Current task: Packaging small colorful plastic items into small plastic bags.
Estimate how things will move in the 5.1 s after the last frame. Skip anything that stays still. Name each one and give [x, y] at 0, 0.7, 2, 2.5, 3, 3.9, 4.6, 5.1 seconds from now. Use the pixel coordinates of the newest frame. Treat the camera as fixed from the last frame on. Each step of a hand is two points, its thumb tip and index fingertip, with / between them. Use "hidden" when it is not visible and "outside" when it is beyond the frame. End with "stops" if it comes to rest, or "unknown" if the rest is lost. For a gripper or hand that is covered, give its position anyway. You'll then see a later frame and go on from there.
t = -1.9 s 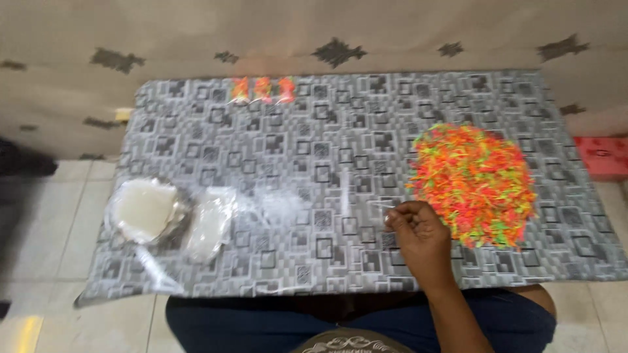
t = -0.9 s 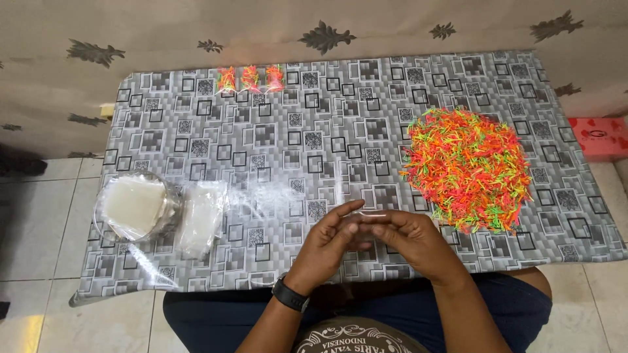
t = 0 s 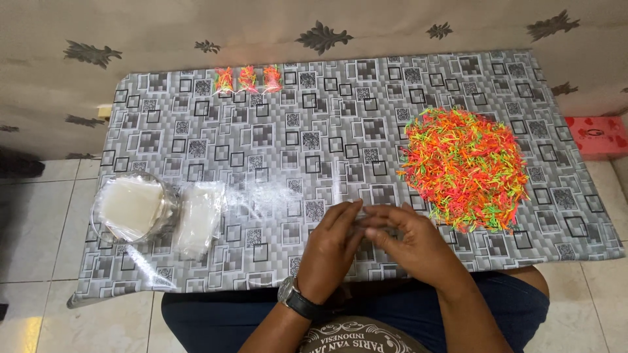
small clear plastic bag: [361, 222] [339, 218] [346, 217] [343, 215] [344, 216] stops
left hand: [360, 234]/[360, 201] [352, 223]/[336, 192] [357, 225]/[334, 191] [353, 224]/[328, 191] [353, 228]/[330, 195] [354, 231]/[338, 196] stops
right hand: [374, 236]/[368, 212] [453, 191]/[453, 181] [369, 204]/[360, 202] [406, 187]/[400, 178] [447, 180]/[447, 168] [446, 178]/[449, 170] [471, 185]/[481, 174] [484, 174]/[489, 158]

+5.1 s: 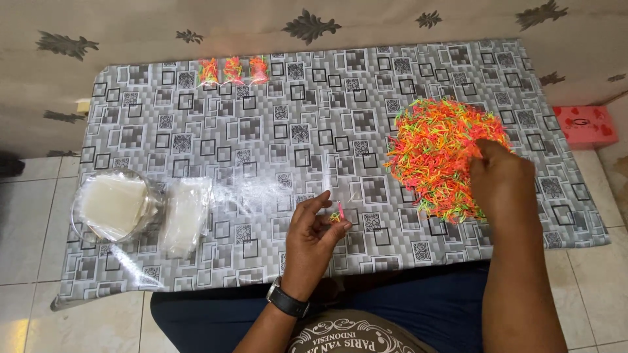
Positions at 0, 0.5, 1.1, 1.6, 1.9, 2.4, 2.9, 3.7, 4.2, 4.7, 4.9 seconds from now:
pinch of colorful plastic pieces: hidden [453, 177] [371, 191] [357, 195] [349, 196] [340, 203] hidden hidden hidden hidden hidden
pinch of colorful plastic pieces: hidden hidden hidden hidden hidden hidden hidden hidden [380, 190] [355, 204] [356, 201]
right hand: [474, 165]/[480, 148] [450, 184]/[454, 178] [372, 200]/[373, 190] [362, 201]/[360, 194] [360, 202]/[353, 198] [358, 195]/[347, 193] [350, 203]/[336, 186] [432, 175]/[430, 168] [385, 197]/[383, 186] [365, 207]/[360, 201] [367, 202]/[357, 197]

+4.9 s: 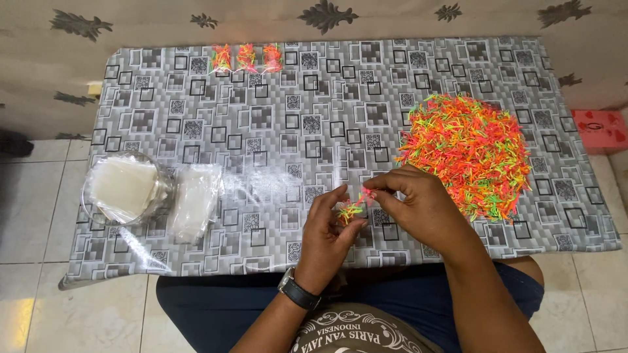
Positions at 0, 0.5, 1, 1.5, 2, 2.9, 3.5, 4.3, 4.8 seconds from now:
small clear plastic bag: [349, 211] [351, 208] [352, 203] [357, 210] [358, 210] [359, 207] [338, 202] [348, 206] [328, 186]
left hand: [367, 221]/[345, 184] [367, 220]/[344, 183] [358, 217]/[340, 183] [352, 216]/[344, 201] [360, 219]/[353, 203] [361, 222]/[352, 198] [344, 211]/[335, 194] [354, 218]/[346, 196] [326, 201]/[319, 182]
right hand: [377, 196]/[368, 191] [376, 192]/[362, 186] [400, 184]/[385, 163] [431, 178]/[433, 169] [421, 183]/[421, 176] [384, 191]/[368, 186] [359, 199]/[360, 195] [368, 196]/[362, 189] [347, 196]/[343, 190]

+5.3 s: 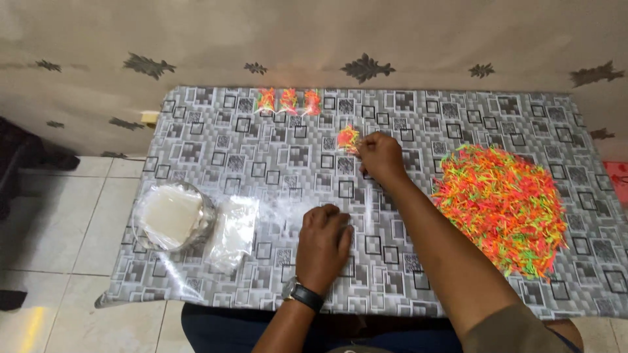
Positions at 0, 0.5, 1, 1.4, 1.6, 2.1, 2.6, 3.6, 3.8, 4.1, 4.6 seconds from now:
small clear plastic bag: [348, 139] [337, 107] [333, 105] [338, 106] stops
small clear plastic bag: hidden hidden hidden hidden hidden hidden hidden hidden [245, 229] [244, 231] [274, 242]
left hand: [350, 229]/[348, 220] [346, 226]/[346, 217] [346, 225]/[346, 217] [346, 227]/[345, 219] [347, 230]/[350, 223] [322, 258]/[322, 242] [254, 252]/[242, 237] [248, 249]/[241, 242] [242, 246]/[238, 238] [230, 241]/[227, 233] [274, 249]/[273, 236]
right hand: [362, 148]/[362, 148] [350, 112]/[348, 116] [337, 130]/[340, 109] [362, 210]/[366, 191] [442, 225]/[444, 210] [495, 212]/[498, 200] [446, 214]/[451, 191] [518, 206]/[528, 193] [540, 203]/[542, 188] [535, 204]/[537, 194] [479, 200]/[493, 180]

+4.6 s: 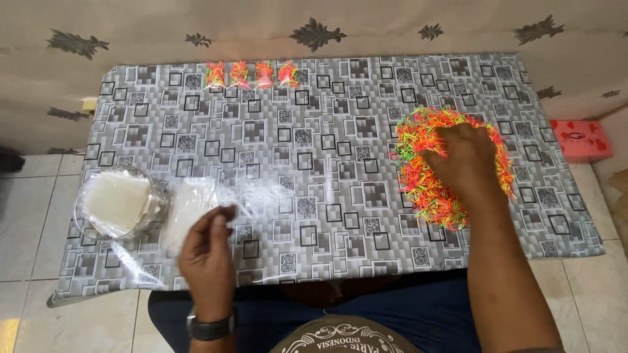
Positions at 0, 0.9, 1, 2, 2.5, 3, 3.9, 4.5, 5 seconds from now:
small clear plastic bag: [222, 216] [303, 222] [304, 221] [339, 225] [340, 231] [348, 226] [327, 220] [334, 223] [339, 221]
pinch of colorful plastic pieces: hidden hidden hidden hidden hidden hidden [431, 201] [386, 195] [355, 210]
left hand: [222, 223]/[220, 210] [299, 233]/[294, 211] [301, 231]/[296, 212] [333, 226]/[336, 227] [321, 223]/[344, 216] [330, 225]/[344, 209] [338, 233]/[322, 198] [345, 236]/[335, 203] [347, 237]/[336, 204]
right hand: [428, 157]/[440, 137] [462, 151]/[464, 143] [463, 152]/[467, 140] [354, 218]/[353, 213] [352, 234]/[340, 218] [352, 242]/[337, 233] [435, 205]/[436, 197] [396, 200]/[396, 188] [366, 215]/[358, 208]

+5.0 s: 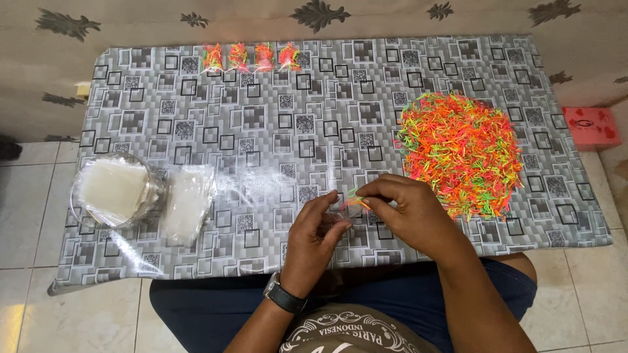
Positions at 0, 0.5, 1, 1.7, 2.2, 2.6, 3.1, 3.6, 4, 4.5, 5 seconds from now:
small clear plastic bag: [339, 211] [341, 210] [341, 208] [330, 210] [340, 215] [344, 216] [346, 215] [321, 188] [312, 165] [333, 176] [337, 179]
pinch of colorful plastic pieces: hidden hidden hidden [419, 172] [402, 182] [363, 197] [356, 205] hidden hidden hidden hidden
pinch of colorful plastic pieces: hidden hidden hidden hidden hidden hidden hidden [419, 170] [411, 161] [349, 160] [346, 166]
left hand: [348, 227]/[337, 194] [353, 221]/[338, 188] [350, 222]/[334, 189] [336, 226]/[322, 192] [349, 230]/[339, 197] [350, 232]/[340, 200] [352, 233]/[341, 200] [329, 204]/[311, 172] [316, 178]/[307, 146] [341, 189]/[326, 157] [346, 194]/[326, 162]
right hand: [368, 205]/[360, 198] [368, 193]/[358, 188] [376, 185]/[359, 176] [414, 185]/[417, 170] [408, 183]/[411, 174] [367, 202]/[364, 190] [369, 199]/[361, 188] [424, 179]/[425, 165] [418, 168]/[418, 160] [361, 164]/[354, 158] [357, 163]/[350, 160]

